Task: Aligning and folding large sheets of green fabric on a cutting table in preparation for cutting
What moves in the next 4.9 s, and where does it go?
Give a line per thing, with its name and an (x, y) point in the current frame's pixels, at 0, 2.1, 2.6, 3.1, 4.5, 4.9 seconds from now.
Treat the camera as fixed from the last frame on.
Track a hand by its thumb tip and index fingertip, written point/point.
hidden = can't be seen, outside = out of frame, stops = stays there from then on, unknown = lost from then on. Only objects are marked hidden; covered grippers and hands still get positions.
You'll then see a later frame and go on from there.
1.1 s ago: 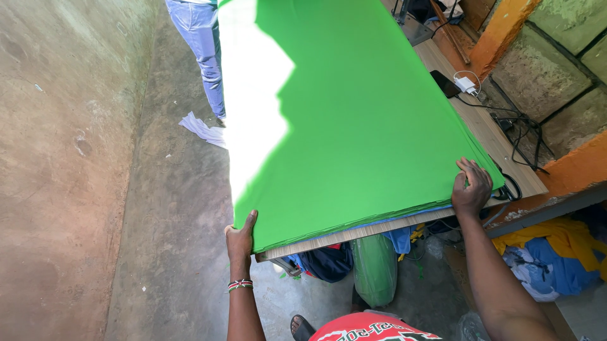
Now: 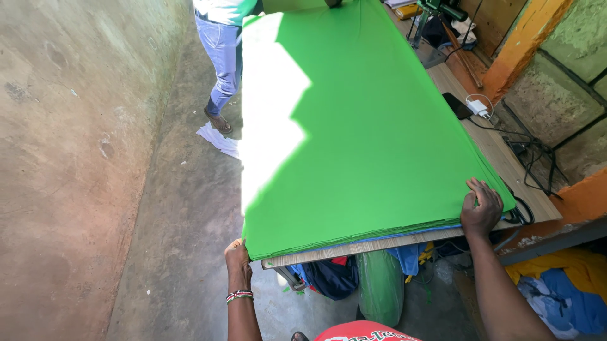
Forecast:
large green fabric sheet: hidden (206, 76) (206, 76) (206, 76) (179, 193) (165, 270)
right hand: (474, 192)/(467, 182) (359, 323)/(360, 324) unknown

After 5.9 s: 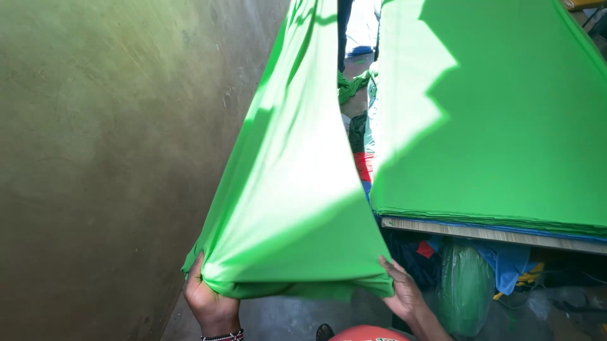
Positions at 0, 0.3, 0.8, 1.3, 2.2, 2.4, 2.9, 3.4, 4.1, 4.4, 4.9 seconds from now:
large green fabric sheet: (294, 175) (310, 179) (340, 176) (332, 160) (344, 183) (337, 185) (329, 162) (331, 179) (339, 170) (339, 173) (339, 181)
left hand: (201, 254)/(207, 239) (224, 253)/(225, 239) (306, 247)/(307, 240) (347, 211)/(303, 199) (315, 247)/(315, 248) (197, 237)/(198, 236) (348, 250)/(345, 263) (221, 256)/(224, 257) (358, 245)/(362, 244) (356, 250)/(361, 247) (349, 253)/(358, 250)
right hand: (381, 259)/(373, 253) (384, 272)/(376, 254) (392, 293)/(386, 292) (368, 319)/(392, 324) (400, 253)/(397, 255) (534, 232)/(538, 232) (366, 272)/(375, 277) (460, 232)/(460, 236) (368, 257)/(366, 251) (369, 254)/(365, 247) (365, 259)/(358, 252)

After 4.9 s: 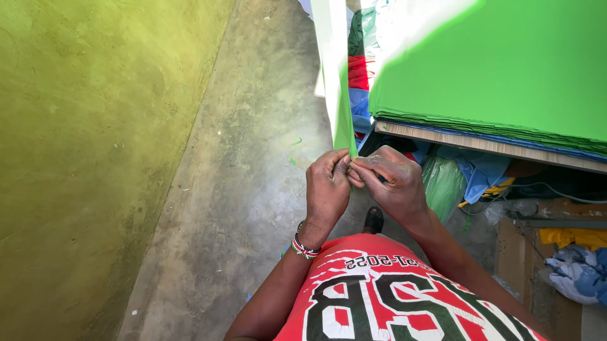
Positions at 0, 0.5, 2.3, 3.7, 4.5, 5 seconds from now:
large green fabric sheet: (335, 81) (330, 82) (215, 4) outside (553, 30) (542, 46)
left hand: (341, 156)/(351, 153) (340, 159)/(351, 153) outside (370, 67)/(367, 68) (382, 82)/(380, 86) (378, 94)/(374, 95)
right hand: (358, 161)/(351, 154) (350, 172)/(345, 166) (399, 150)/(403, 145) outside outside outside

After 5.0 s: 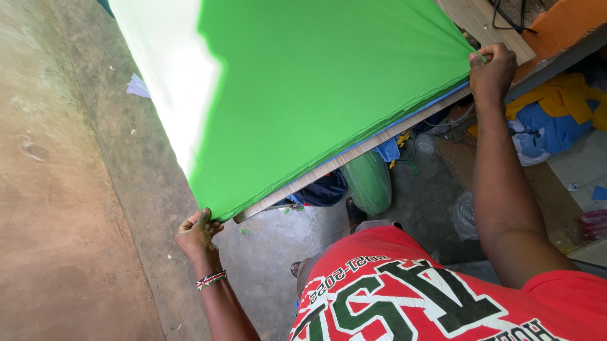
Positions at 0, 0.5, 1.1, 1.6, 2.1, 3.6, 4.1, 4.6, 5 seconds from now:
large green fabric sheet: (294, 76) (293, 78) (288, 55) (263, 50) (266, 30) (276, 35) (275, 27) (280, 12) outside
left hand: (206, 210)/(203, 214) (207, 213)/(203, 218) (201, 210)/(194, 210) (254, 152)/(227, 145) (262, 143)/(232, 134) unknown
right hand: (472, 56)/(478, 54) (473, 58)/(480, 55) (464, 60)/(476, 51) (454, 55)/(470, 49) outside outside outside outside outside

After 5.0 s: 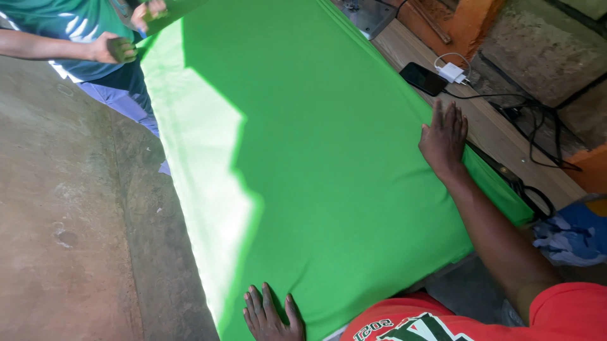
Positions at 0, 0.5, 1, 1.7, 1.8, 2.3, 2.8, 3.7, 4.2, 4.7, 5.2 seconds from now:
large green fabric sheet: (308, 156) (311, 161) (308, 166) (315, 168) (312, 165) (303, 142) (305, 120) (326, 111) (330, 115) (327, 124) (326, 129)
left hand: (288, 297)/(263, 286) (286, 303)/(262, 290) (290, 306)/(267, 292) (292, 300)/(271, 289) (308, 283)/(288, 271) (448, 138)/(430, 142) (440, 129)/(437, 129) (475, 186)/(475, 180) (510, 210)/(496, 194) (493, 199)/(488, 198) (478, 175)/(467, 175)
right hand: (424, 128)/(439, 100) (465, 154)/(473, 156) (473, 149)/(482, 153) (473, 171)/(479, 160) (477, 169)/(487, 160) (462, 151)/(466, 153) (455, 121)/(457, 116) (505, 186)/(515, 163) (524, 194)/(530, 193) (526, 193)/(529, 187) (508, 207)/(524, 193)

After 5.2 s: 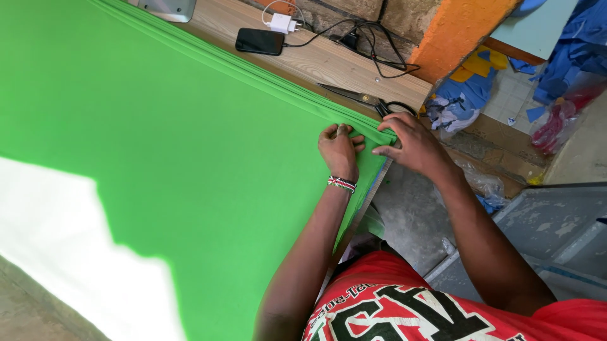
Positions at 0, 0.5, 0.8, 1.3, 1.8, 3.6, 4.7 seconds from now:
large green fabric sheet: (175, 166) (170, 165) (189, 214) stops
left hand: (343, 125)/(337, 127) (404, 159)/(384, 140) (426, 222)/(423, 221) (272, 272)/(274, 255) outside outside outside
right hand: (373, 148)/(379, 127) (376, 128)/(368, 111) (332, 156)/(323, 145) (356, 170)/(348, 143) (393, 170)/(389, 155) (317, 254)/(304, 247) (320, 250)/(307, 252)

